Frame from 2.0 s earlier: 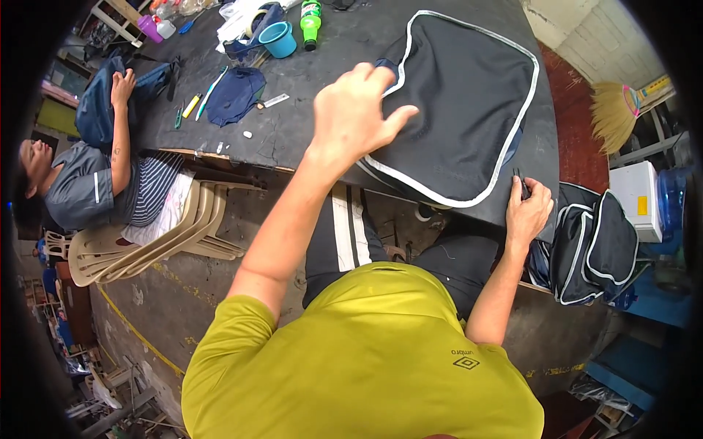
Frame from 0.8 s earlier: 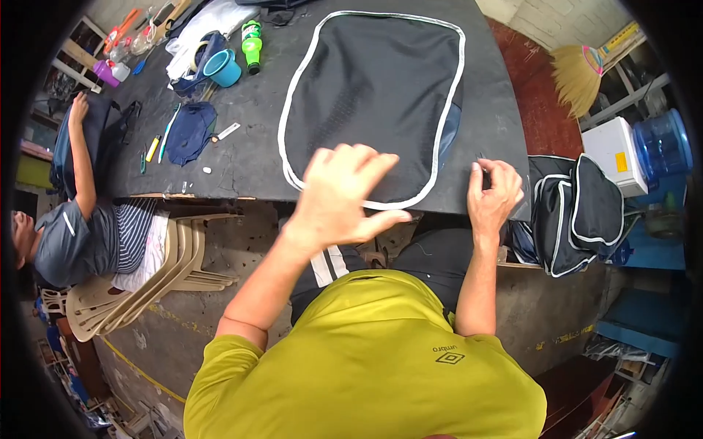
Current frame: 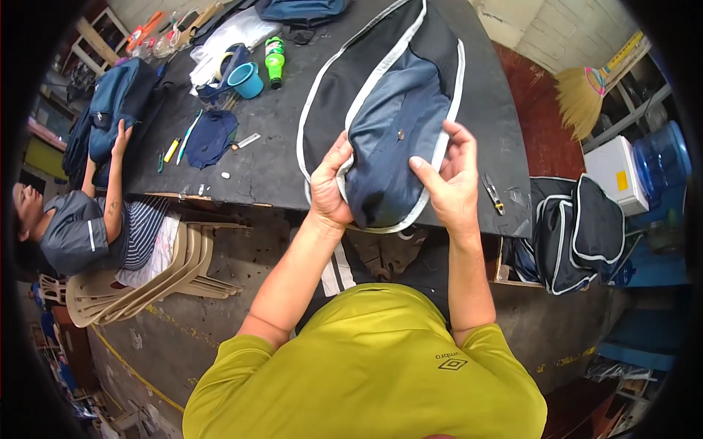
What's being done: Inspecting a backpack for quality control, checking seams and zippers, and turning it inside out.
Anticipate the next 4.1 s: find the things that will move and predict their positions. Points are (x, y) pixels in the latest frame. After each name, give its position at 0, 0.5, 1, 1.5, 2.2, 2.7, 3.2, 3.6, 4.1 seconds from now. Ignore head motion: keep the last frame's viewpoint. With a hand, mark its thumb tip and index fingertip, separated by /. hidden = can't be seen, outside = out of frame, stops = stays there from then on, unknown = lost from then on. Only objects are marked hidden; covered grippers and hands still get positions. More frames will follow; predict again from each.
blue backpack with black lining: (384, 121) (382, 110) (386, 122) (393, 129) (362, 123) (350, 139) (369, 133) (394, 150) (354, 74)
left hand: (346, 143)/(362, 123) (360, 167)/(362, 122) (367, 177)/(375, 141) (374, 186)/(383, 155) (266, 107)/(281, 92) (240, 103)/(239, 117) (332, 379)/(323, 349) (253, 176)/(257, 148) (172, 259)/(273, 40)
right hand: (417, 155)/(442, 123) (440, 153)/(438, 133) (408, 158)/(415, 105) (416, 61)/(419, 26) (354, 298)/(345, 251) (429, 260)/(475, 246) (396, 206)/(455, 207) (631, 154)/(590, 160) unknown

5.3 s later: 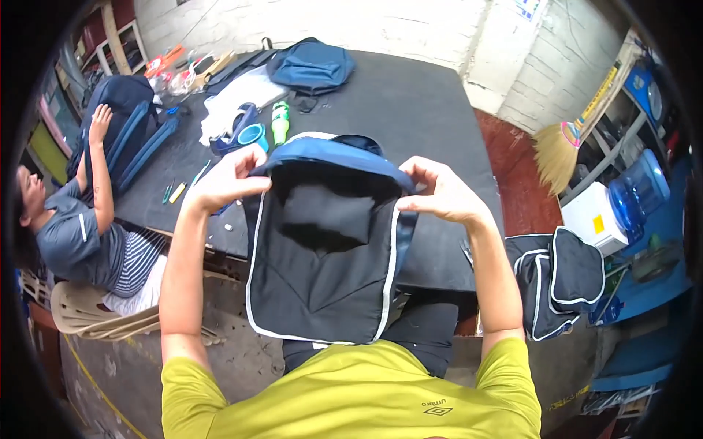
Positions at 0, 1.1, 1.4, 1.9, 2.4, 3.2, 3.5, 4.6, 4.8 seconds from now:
blue backpack with black lining: (330, 236) (328, 260) (359, 180) (349, 165) (314, 236) (330, 244) (368, 279) (327, 229) (335, 232)
left hand: (271, 187)/(259, 172) (231, 221)/(206, 197) (250, 149)/(235, 145) (309, 215)/(316, 195) (305, 226)/(304, 196) (325, 228)/(324, 214) (397, 348)/(377, 342) (215, 223)/(260, 199) (170, 206)/(206, 180)
right hand: (398, 209)/(398, 183) (448, 123)/(450, 136) (598, 88)/(583, 70) (265, 292)/(287, 284) (366, 180)/(370, 149) (448, 236)/(446, 222) (440, 151)/(431, 141) (398, 207)/(389, 183) (406, 234)/(397, 214)

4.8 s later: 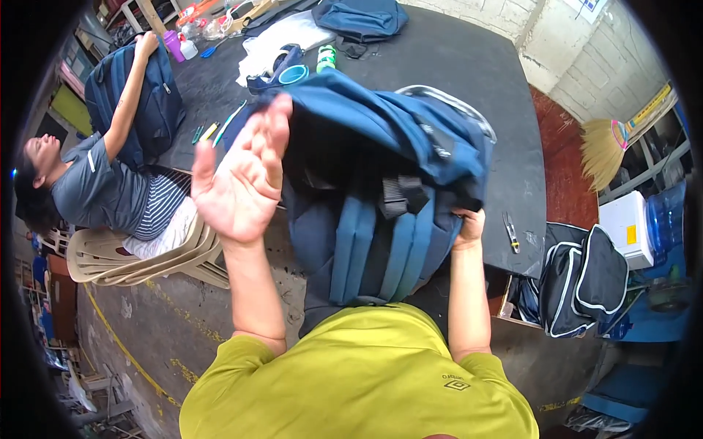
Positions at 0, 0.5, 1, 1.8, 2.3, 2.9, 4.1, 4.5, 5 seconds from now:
blue backpack with black lining: (384, 181) (386, 182) (417, 239) (403, 233) (393, 210) (396, 266) (360, 195) (331, 177) (309, 167)
left hand: (200, 141)/(246, 111) (307, 153)/(334, 154) (405, 196)/(423, 187) (329, 233)/(343, 217) (295, 142)/(270, 126) (301, 148)/(278, 134) (309, 127)/(290, 115) (317, 116)/(299, 104) (319, 110)/(303, 97)
right hand: (452, 194)/(445, 173) (478, 200)/(489, 180) (437, 174)/(414, 138) (484, 137)/(472, 127) (506, 139)/(495, 131) (466, 240)/(455, 214) (454, 113)/(446, 99) (391, 168)/(392, 158) (468, 167)/(464, 161)

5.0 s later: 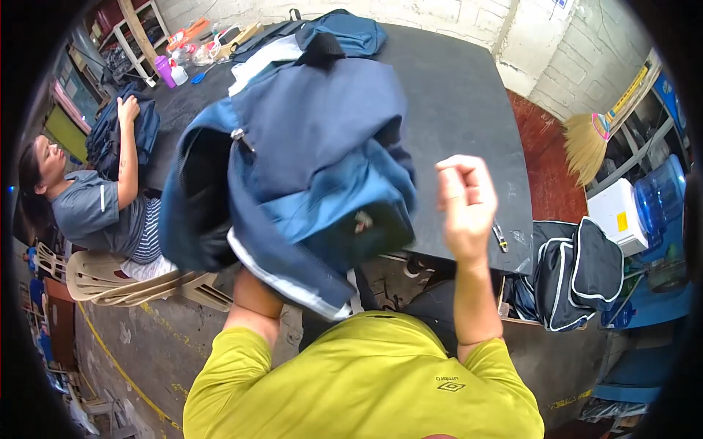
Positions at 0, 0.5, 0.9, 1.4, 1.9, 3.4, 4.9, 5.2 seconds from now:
blue backpack with black lining: (297, 181) (333, 242) (322, 217) (329, 241) (334, 246) (313, 149) (400, 145) (392, 183)
left hand: (304, 128)/(290, 118) (320, 121)/(307, 112) (317, 117)/(307, 108) (338, 133)/(330, 123) (337, 147)/(332, 137) (338, 164)/(338, 155) (326, 45)/(282, 50) (326, 220)/(340, 214)
right hand: (442, 170)/(439, 164) (465, 150)/(460, 157) (384, 278)/(393, 275) (435, 128)/(422, 119) (375, 138)/(396, 161) (377, 238)/(389, 176) (504, 103)/(515, 125) (431, 242)/(442, 245)

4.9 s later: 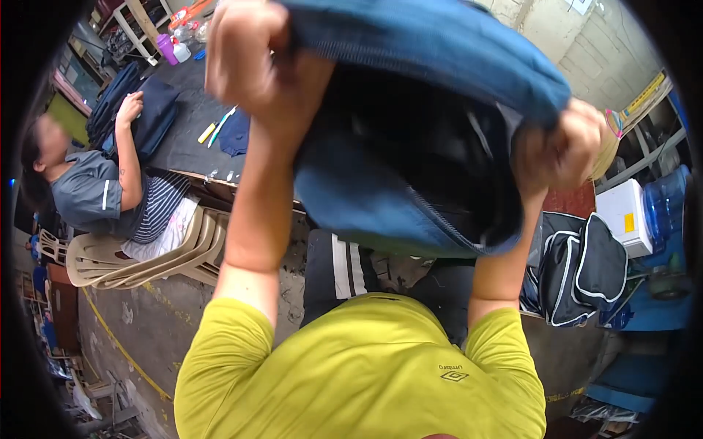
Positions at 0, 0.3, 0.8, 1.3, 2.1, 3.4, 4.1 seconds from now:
blue backpack with black lining: (417, 126) (402, 163) (401, 156) (408, 181) (412, 160) (428, 129) (427, 137)
left hand: (337, 13)/(286, 17) (332, 200)/(345, 193) (388, 182)/(381, 150) (346, 239)/(356, 229) (366, 79)/(383, 77) (420, 193)/(426, 173) (396, 183)/(398, 184)
right hand: (529, 90)/(540, 115) (440, 227)/(452, 231) (453, 218)/(458, 218) (497, 224)/(473, 201) (492, 119)/(483, 102) (446, 195)/(440, 182) (504, 216)/(513, 214)

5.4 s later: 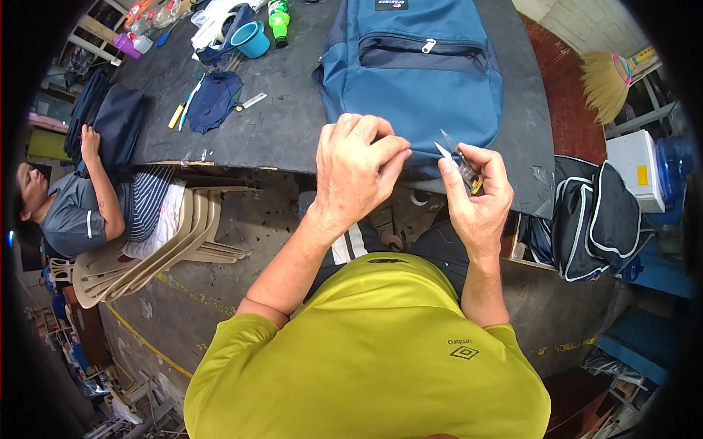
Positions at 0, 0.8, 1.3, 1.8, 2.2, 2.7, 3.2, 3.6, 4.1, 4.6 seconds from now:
black and yellow thread snips: (461, 165) (428, 168) (415, 170) (424, 177) (471, 175) (430, 168) (425, 164) (426, 163) (432, 153) (410, 162)
left hand: (401, 158)/(399, 140) (380, 148)/(374, 147) (399, 169)/(395, 171) (400, 171)/(399, 170) (402, 151)/(404, 138) (388, 134)/(385, 134) (392, 136)/(388, 136) (392, 137)/(388, 137) (354, 135)/(344, 128) (361, 162)/(359, 166)
right hand: (443, 160)/(459, 146) (422, 167)/(429, 153) (428, 171)/(425, 168) (427, 177)/(429, 167) (456, 170)/(467, 160) (418, 162)/(429, 156) (411, 159)/(425, 156) (410, 157)/(424, 156) (421, 149)/(433, 141) (403, 162)/(413, 151)

